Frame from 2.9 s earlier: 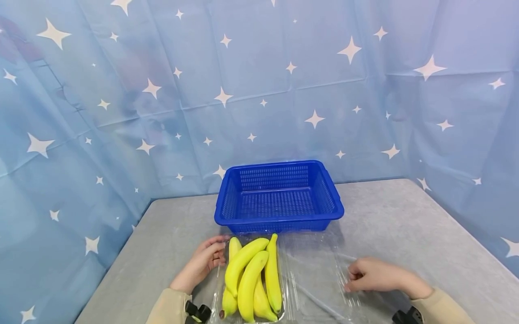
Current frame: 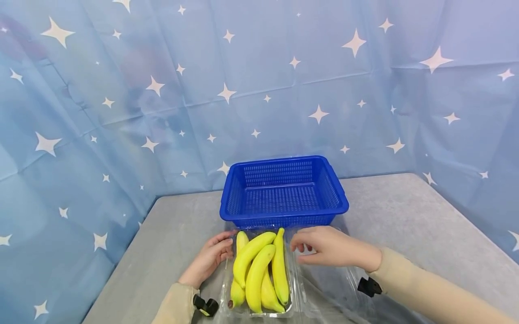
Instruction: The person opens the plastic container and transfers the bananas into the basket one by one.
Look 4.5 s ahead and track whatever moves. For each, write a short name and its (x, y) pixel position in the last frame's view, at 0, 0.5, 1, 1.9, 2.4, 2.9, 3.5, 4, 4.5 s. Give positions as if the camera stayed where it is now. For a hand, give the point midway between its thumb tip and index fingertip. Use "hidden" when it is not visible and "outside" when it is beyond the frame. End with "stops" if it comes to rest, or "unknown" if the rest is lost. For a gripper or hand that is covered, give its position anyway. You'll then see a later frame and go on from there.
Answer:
right hand: (302, 256) (276, 267) (269, 276) (265, 281) (262, 282) (260, 281) stops

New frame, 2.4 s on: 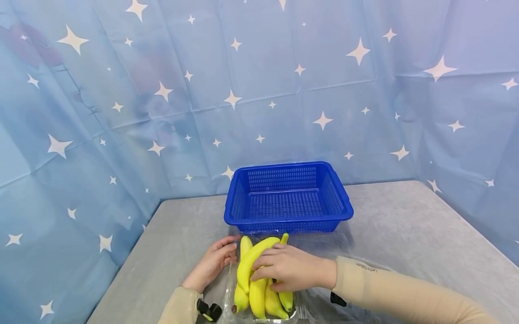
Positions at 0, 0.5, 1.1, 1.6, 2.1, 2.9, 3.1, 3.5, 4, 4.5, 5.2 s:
yellow banana: (258, 285) (257, 285) (258, 286) (259, 286) (260, 285) (261, 283) (261, 283) (262, 282) (262, 279) (263, 278) (263, 275)
right hand: (266, 286) (264, 285) (263, 282) (264, 282) (265, 282) (267, 278) (268, 278) (269, 276) (269, 274) (271, 272) (271, 270)

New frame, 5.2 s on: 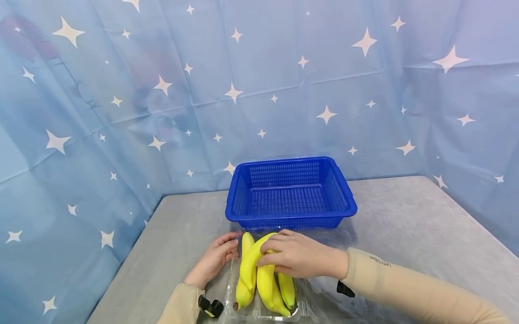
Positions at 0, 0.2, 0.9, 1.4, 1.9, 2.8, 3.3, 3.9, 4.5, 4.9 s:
yellow banana: (265, 273) (265, 272) (265, 267) (264, 258) (263, 254) (261, 243) (260, 237) (259, 233) (259, 225) (259, 220)
right hand: (273, 268) (273, 267) (273, 261) (272, 252) (272, 249) (270, 238) (269, 231) (269, 228) (268, 221) (268, 217)

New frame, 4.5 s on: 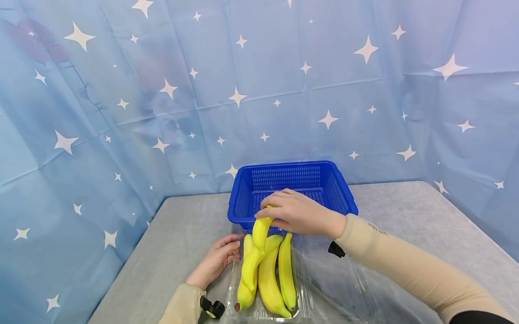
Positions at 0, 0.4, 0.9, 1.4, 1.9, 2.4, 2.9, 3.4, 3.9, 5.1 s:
yellow banana: (261, 226) (261, 221) (260, 215) (259, 206) (256, 198) (257, 190) (257, 186) stops
right hand: (270, 222) (270, 218) (269, 213) (268, 204) (266, 196) (266, 189) (266, 186) (265, 184) stops

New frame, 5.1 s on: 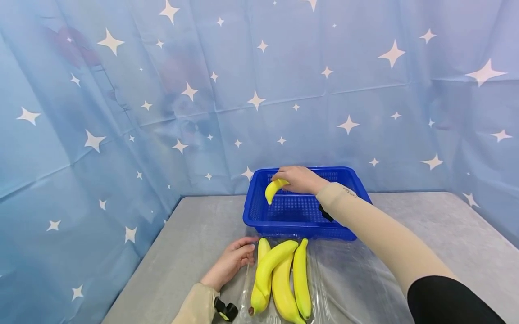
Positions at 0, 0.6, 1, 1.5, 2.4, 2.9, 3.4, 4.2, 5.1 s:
yellow banana: (275, 186) (274, 187) (274, 188) (274, 188) (274, 192) (275, 192) (274, 194) (277, 201) (274, 199)
right hand: (283, 185) (283, 187) (282, 188) (283, 189) (283, 194) (283, 193) (283, 194) stops

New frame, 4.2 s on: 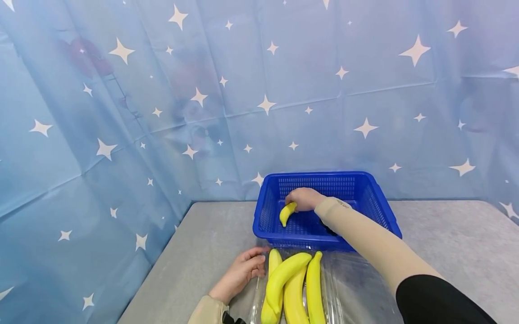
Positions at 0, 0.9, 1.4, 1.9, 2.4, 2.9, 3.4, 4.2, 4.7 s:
right hand: (297, 209) (297, 205) (328, 199) (345, 191) (324, 196) (301, 223) (286, 270) (286, 286) (288, 286)

